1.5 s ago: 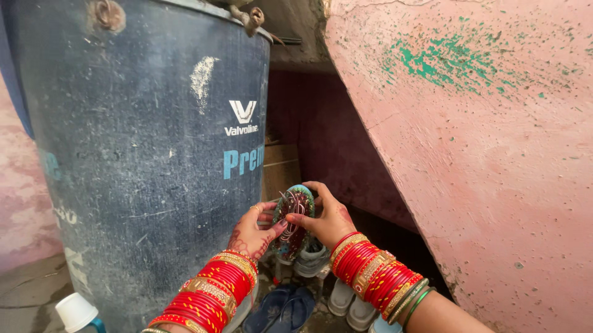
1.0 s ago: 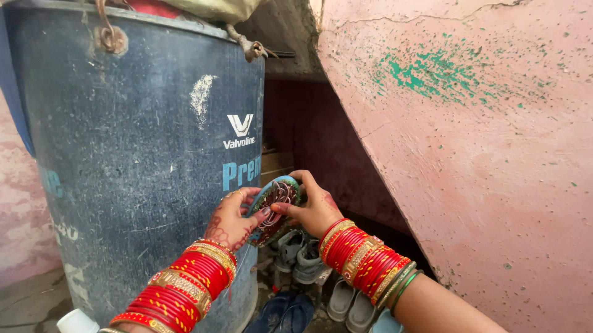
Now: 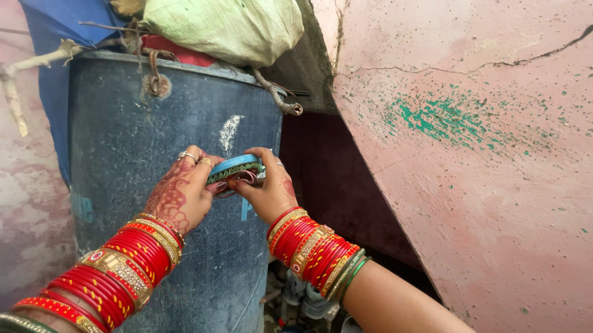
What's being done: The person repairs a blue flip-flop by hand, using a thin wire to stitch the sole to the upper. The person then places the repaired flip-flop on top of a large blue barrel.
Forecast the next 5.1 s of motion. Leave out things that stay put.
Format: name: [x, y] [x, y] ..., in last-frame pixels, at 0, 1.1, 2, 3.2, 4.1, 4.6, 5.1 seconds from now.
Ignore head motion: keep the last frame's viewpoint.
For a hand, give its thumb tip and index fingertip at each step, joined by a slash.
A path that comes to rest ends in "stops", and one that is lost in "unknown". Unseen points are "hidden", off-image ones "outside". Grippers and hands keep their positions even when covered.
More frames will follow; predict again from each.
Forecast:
blue flip-flop with thin wire loops: [235, 172] [194, 95] [192, 84] [187, 66] [169, 55] [176, 61] [176, 60]
left hand: [209, 187]/[220, 164] [182, 116]/[163, 78] [180, 112]/[157, 70] [179, 118]/[154, 60] [172, 106]/[162, 50] [170, 108]/[168, 60] [168, 100]/[173, 58]
right hand: [232, 184]/[246, 154] [196, 104]/[218, 82] [198, 95]/[219, 74] [201, 77]/[225, 59] [185, 68]/[207, 49] [195, 74]/[208, 54] [196, 73]/[213, 52]

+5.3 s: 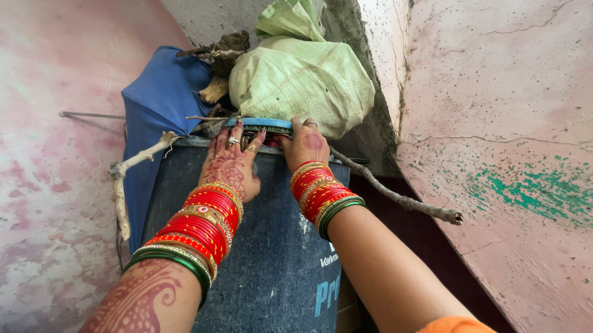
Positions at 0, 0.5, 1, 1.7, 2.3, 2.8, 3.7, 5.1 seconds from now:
blue flip-flop with thin wire loops: [259, 127] [255, 126] [253, 125] [253, 125] [249, 127] [248, 129] [255, 125] [260, 124]
left hand: [254, 172]/[262, 129] [254, 180]/[257, 129] [248, 175]/[259, 131] [248, 178]/[261, 131] [265, 191]/[256, 137] [259, 191]/[253, 137] [262, 185]/[246, 128] [250, 186]/[243, 121]
right hand: [281, 141]/[294, 124] [275, 142]/[280, 122] [279, 134]/[279, 123] [270, 141]/[279, 125] [280, 171]/[273, 126] [275, 177]/[272, 127] [270, 179]/[279, 124] [275, 177]/[280, 120]

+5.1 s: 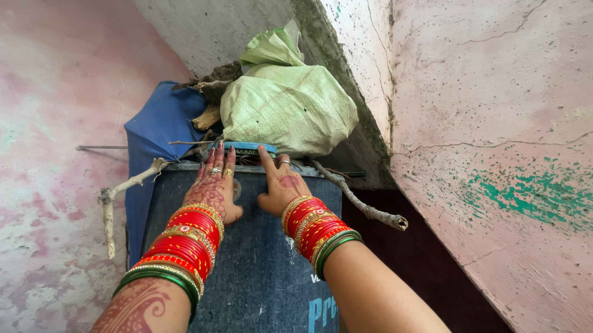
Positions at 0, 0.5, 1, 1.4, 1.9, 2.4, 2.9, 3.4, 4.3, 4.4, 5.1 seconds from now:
left hand: [241, 210]/[229, 147] [247, 203]/[246, 143] [248, 200]/[247, 144] [248, 198]/[240, 147] [252, 197]/[241, 145] [249, 195]/[238, 144] [248, 197]/[236, 146] [253, 198]/[239, 141] [253, 199]/[243, 142] [255, 199]/[250, 142] [244, 193]/[249, 145]
right hand: [264, 199]/[265, 143] [265, 188]/[264, 140] [269, 192]/[268, 144] [264, 191]/[269, 146] [262, 192]/[273, 147] [263, 195]/[270, 147] [262, 196]/[268, 147] [264, 195]/[271, 146] [263, 194]/[269, 148] [263, 194]/[269, 147] [262, 176]/[261, 137]

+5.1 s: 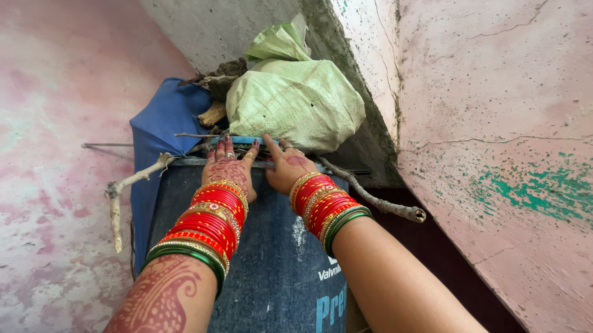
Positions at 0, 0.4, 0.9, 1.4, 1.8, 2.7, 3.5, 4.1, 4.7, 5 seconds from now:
left hand: [249, 188]/[255, 140] [251, 190]/[245, 137] [251, 190]/[242, 135] [251, 184]/[241, 134] [254, 186]/[236, 133] [257, 193]/[234, 139] [251, 203]/[234, 145] [243, 190]/[228, 143] [244, 187]/[223, 142] [258, 195]/[257, 145]
right hand: [267, 172]/[267, 132] [264, 157]/[271, 145] [268, 158]/[270, 147] [270, 153]/[269, 143] [269, 172]/[267, 135] [264, 195]/[258, 148] [272, 189]/[253, 150] [270, 189]/[249, 143] [269, 192]/[262, 142] [261, 194]/[264, 142]

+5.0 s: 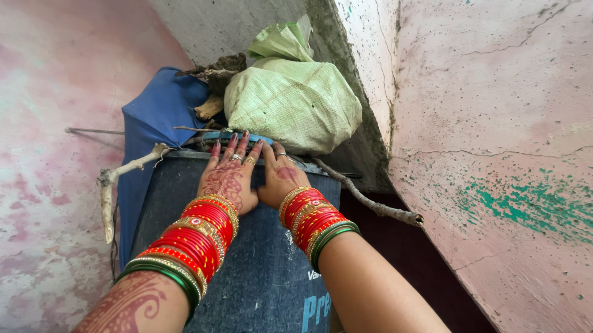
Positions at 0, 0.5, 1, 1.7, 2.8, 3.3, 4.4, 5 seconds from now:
left hand: [256, 191]/[259, 140] [252, 190]/[245, 140] [250, 176]/[223, 127] [236, 179]/[217, 127] [228, 136]/[231, 128] [227, 141]/[232, 128] [233, 165]/[230, 122] [237, 171]/[240, 135]
right hand: [259, 190]/[266, 138] [258, 176]/[275, 130] [256, 175]/[272, 129] [256, 168]/[258, 132] [260, 147]/[259, 129] [269, 149]/[277, 136] [260, 166]/[266, 129] [277, 181]/[263, 135]

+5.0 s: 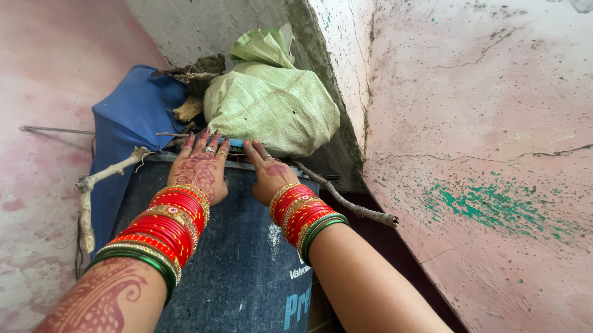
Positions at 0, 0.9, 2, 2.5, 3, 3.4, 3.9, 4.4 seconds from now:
left hand: [220, 176]/[224, 140] [233, 181]/[227, 135] [226, 191]/[219, 140] [230, 190]/[223, 140] [229, 181]/[217, 132] [221, 181]/[217, 134] [223, 179]/[214, 132] [223, 182]/[220, 130]
right hand: [261, 186]/[247, 140] [255, 192]/[245, 138] [253, 193]/[241, 145] [254, 191]/[247, 142] [254, 170]/[248, 135] [251, 156]/[244, 144] [253, 152]/[251, 145] [260, 154]/[264, 146]

